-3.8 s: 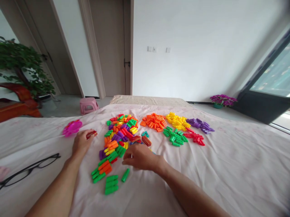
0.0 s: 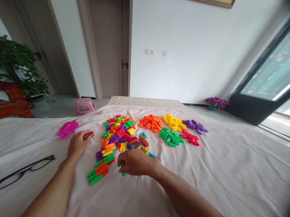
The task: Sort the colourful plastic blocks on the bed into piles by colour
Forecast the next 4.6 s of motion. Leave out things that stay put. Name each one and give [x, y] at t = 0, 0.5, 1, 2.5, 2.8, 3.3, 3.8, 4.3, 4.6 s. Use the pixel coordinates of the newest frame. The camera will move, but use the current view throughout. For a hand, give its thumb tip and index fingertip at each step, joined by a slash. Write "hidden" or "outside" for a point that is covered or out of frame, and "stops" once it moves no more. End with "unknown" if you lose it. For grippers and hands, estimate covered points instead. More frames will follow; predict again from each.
orange three-peg block: [102, 169] [102, 169] [102, 169] [102, 169] [102, 169] [99, 171] [125, 143] [150, 124] hidden
right hand: [122, 170]/[121, 166] [167, 130]/[166, 132] [141, 136]/[138, 138] [168, 129]/[168, 130] [153, 128]/[152, 131] [100, 179]/[96, 167] [123, 146]/[121, 140] [148, 128]/[150, 123] [148, 128]/[146, 124]

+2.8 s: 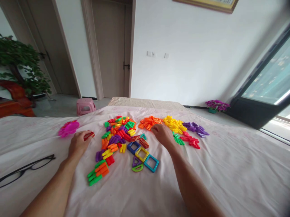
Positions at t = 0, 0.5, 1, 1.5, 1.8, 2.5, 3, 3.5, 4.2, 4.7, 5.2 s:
orange three-peg block: [101, 169] [99, 171] [125, 144] [151, 126] hidden hidden hidden hidden hidden hidden hidden
green plastic block: [94, 178] [94, 178] [94, 178] [94, 178] [94, 178] [94, 178] [104, 177] [113, 159] [121, 142] [117, 137] [117, 136]
green plastic block: hidden hidden [104, 165] [104, 165] [104, 165] [106, 166] [116, 174] [123, 159] [130, 144] [135, 138] hidden
left hand: [91, 136]/[91, 132] [90, 136]/[91, 132] [91, 136]/[92, 132] [91, 136]/[92, 132] [91, 136]/[92, 132] [91, 136]/[92, 132] [91, 136]/[92, 132] [91, 136]/[92, 133] [108, 133]/[109, 132] [117, 138]/[117, 136] [115, 136]/[114, 134]
right hand: [154, 130]/[153, 133] [100, 180]/[96, 168] [123, 147]/[121, 141] [149, 129]/[150, 124] [148, 129]/[147, 125] [102, 181]/[101, 171] [107, 188]/[109, 168] [116, 165]/[120, 165] [125, 149]/[126, 145] [132, 141]/[131, 136] [166, 128]/[164, 127]

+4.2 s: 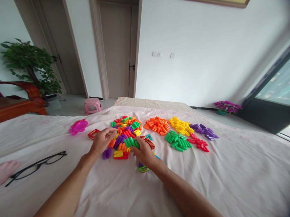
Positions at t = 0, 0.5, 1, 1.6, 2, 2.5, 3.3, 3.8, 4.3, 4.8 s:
green plastic block: [129, 142] [125, 137] [125, 136] [137, 139] [166, 130] hidden hidden hidden hidden hidden
green plastic block: [136, 144] [141, 138] hidden hidden hidden hidden hidden hidden hidden hidden
orange plastic block: [122, 147] [122, 147] [122, 147] [122, 147] [122, 147] [122, 147] [122, 147] [124, 151] [154, 126] hidden
chunky yellow block: [118, 154] [118, 154] [118, 154] [118, 154] [118, 154] [118, 154] [119, 154] [112, 170] stops
left hand: [115, 133]/[116, 131] [124, 137]/[124, 135] [122, 136]/[121, 133] [131, 140]/[130, 139] [99, 129]/[100, 128] [94, 133]/[93, 134] [98, 134]/[96, 134] stops
right hand: [132, 149]/[132, 145] [138, 141]/[138, 136] [173, 130]/[171, 128] [136, 143]/[135, 141] [169, 130]/[168, 132] [167, 133]/[163, 132] [128, 152]/[118, 146] [124, 156]/[123, 147] [154, 128]/[154, 124] [144, 135]/[141, 134]

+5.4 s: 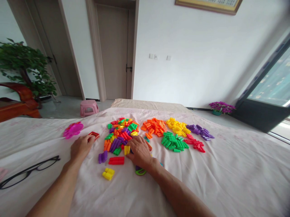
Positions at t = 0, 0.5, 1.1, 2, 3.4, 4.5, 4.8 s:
small yellow two-peg block: [127, 149] [128, 149] [150, 128] hidden hidden hidden hidden
long red block: [116, 160] [116, 160] [116, 160] [116, 160] [116, 160] [129, 140] [128, 142]
right hand: [127, 153]/[126, 148] [133, 145]/[132, 144] [152, 129]/[151, 127] [153, 132]/[149, 130] [152, 132]/[148, 130] [131, 143]/[130, 140] [129, 144]/[128, 141]

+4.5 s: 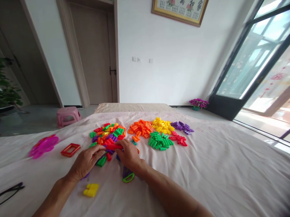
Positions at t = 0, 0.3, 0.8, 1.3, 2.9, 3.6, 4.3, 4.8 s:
long red block: [112, 146] [111, 149] [140, 135] [174, 134] hidden hidden hidden hidden
small red block: [109, 157] [109, 157] [109, 157] [109, 157] [109, 157] [139, 144] [163, 134] hidden
right hand: [116, 150]/[115, 146] [113, 151]/[112, 148] [139, 137]/[138, 135] [177, 132]/[175, 130] [173, 132]/[172, 128] [105, 160]/[109, 158] [159, 131]/[159, 129] [139, 140]/[135, 138]

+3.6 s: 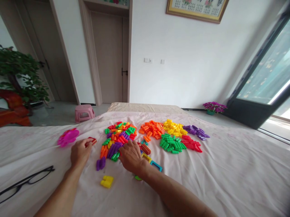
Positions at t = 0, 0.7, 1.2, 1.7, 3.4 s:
small red block: [151, 144] [175, 137] hidden hidden hidden
purple plastic block: hidden hidden [127, 142] [125, 136] [190, 129]
left hand: [90, 142]/[91, 140] [91, 143]/[92, 141] [92, 142]/[93, 141] [99, 140]/[99, 140] [111, 146]/[111, 144]
right hand: [119, 157]/[123, 155] [172, 134]/[171, 132] [151, 141]/[147, 138] [115, 151]/[113, 150] [193, 130]/[191, 128]

